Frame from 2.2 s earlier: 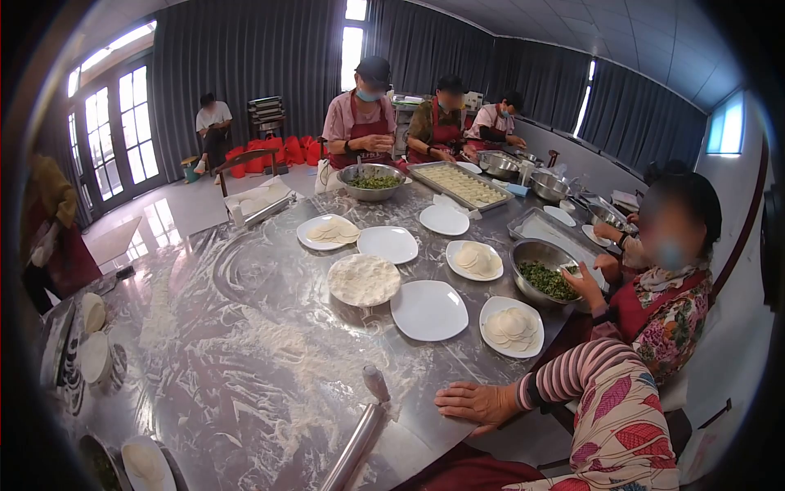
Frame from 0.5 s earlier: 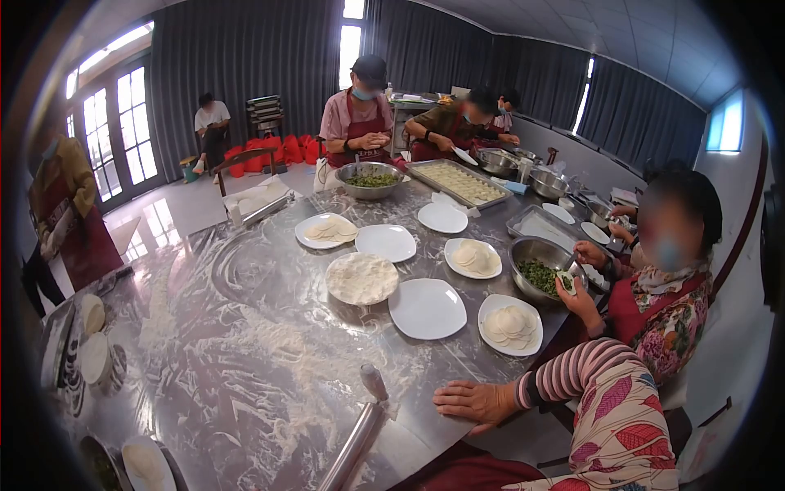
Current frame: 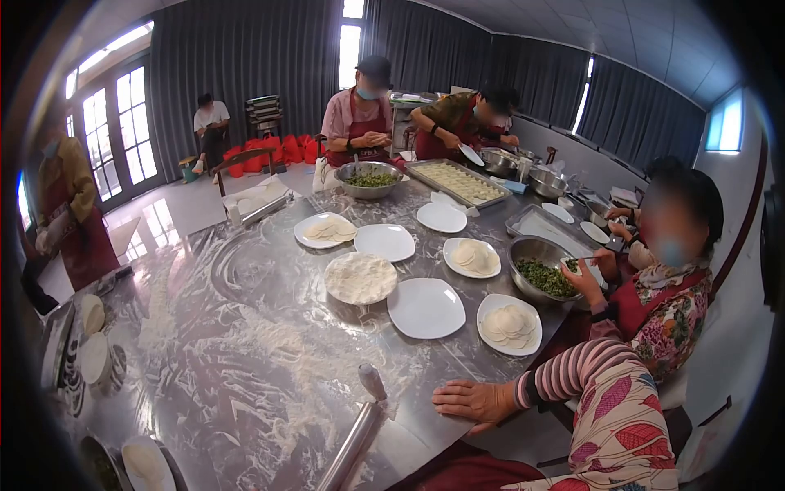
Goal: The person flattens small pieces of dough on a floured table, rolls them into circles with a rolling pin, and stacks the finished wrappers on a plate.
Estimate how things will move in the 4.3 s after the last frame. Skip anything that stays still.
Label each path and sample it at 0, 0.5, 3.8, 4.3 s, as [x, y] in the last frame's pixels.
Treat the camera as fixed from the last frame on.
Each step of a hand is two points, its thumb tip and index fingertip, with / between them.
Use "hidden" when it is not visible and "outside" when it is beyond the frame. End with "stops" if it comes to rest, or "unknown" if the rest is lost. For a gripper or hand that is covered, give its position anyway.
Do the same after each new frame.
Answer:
white plate with a stack of wrappers: [471, 258] [471, 258] [480, 211] [463, 170]

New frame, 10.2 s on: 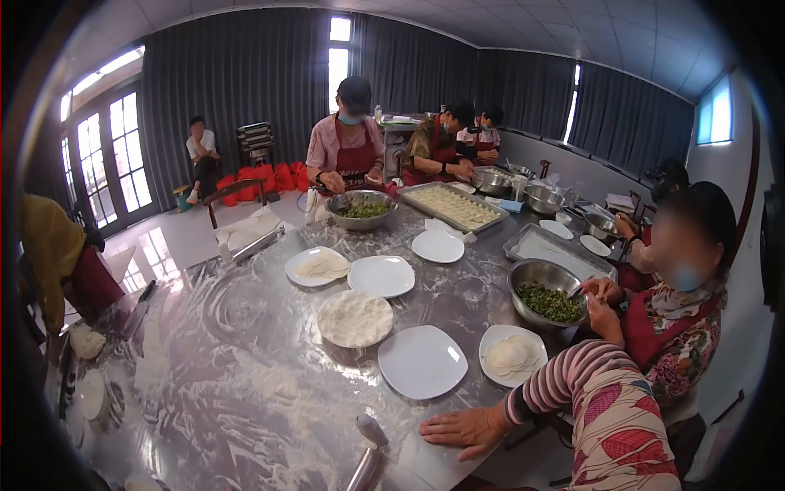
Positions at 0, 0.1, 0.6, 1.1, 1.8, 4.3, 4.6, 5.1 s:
right hand: [460, 455]/[428, 437] [457, 454]/[428, 434] [449, 443]/[427, 418] [449, 443]/[427, 417] unknown

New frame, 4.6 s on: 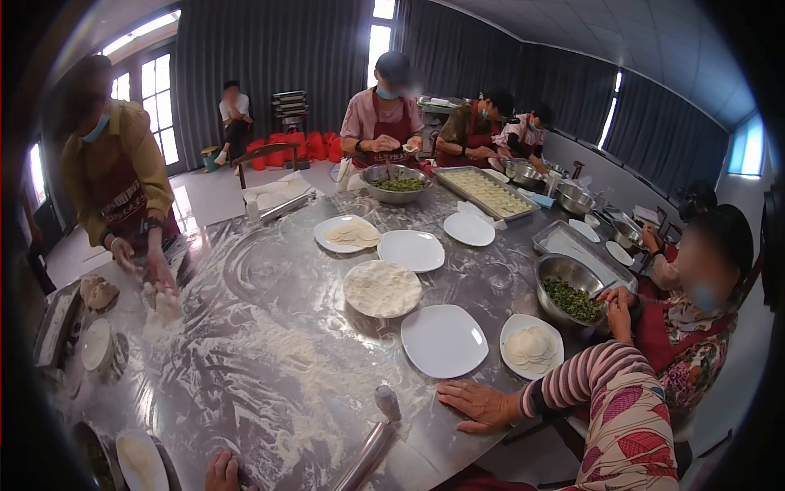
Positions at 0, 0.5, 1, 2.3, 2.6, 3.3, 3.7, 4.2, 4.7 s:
small dough piece: hidden [211, 350] [222, 367] hidden hidden [242, 483] [259, 474] [279, 461] [298, 448]
small dough piece: hidden [310, 391] [310, 391] [310, 391] [309, 388] [250, 457] [250, 457] [284, 427] [317, 412]

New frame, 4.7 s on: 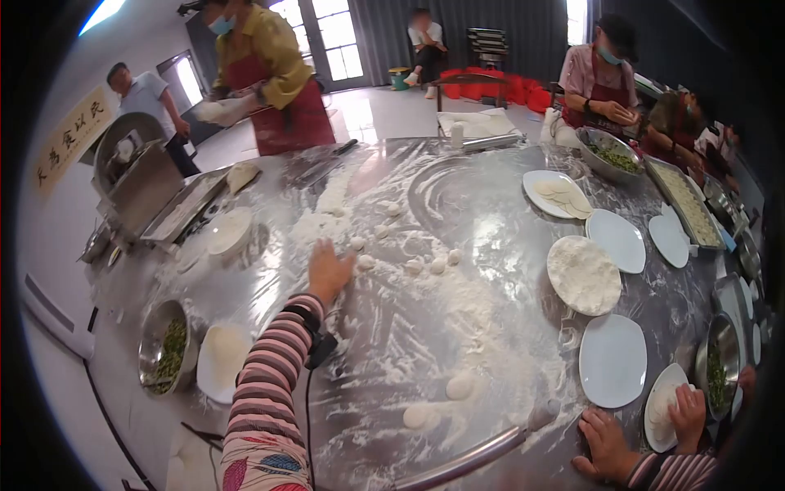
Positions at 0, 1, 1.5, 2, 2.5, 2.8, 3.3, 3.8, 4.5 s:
small dough piece: hidden hidden hidden hidden hidden [426, 359] [443, 358] [391, 418] hidden
small dough piece: [357, 243] [357, 243] [357, 243] [386, 286] [419, 334] stops
small dough piece: [394, 210] hidden hidden hidden [434, 343] stops
left hand: [352, 254]/[326, 241] [470, 277]/[473, 265] [441, 305]/[443, 279] [399, 284]/[389, 264] [444, 346]/[428, 309] [436, 428]/[435, 392] [448, 366]/[438, 355] [400, 422]/[396, 400] [425, 411]/[399, 368]

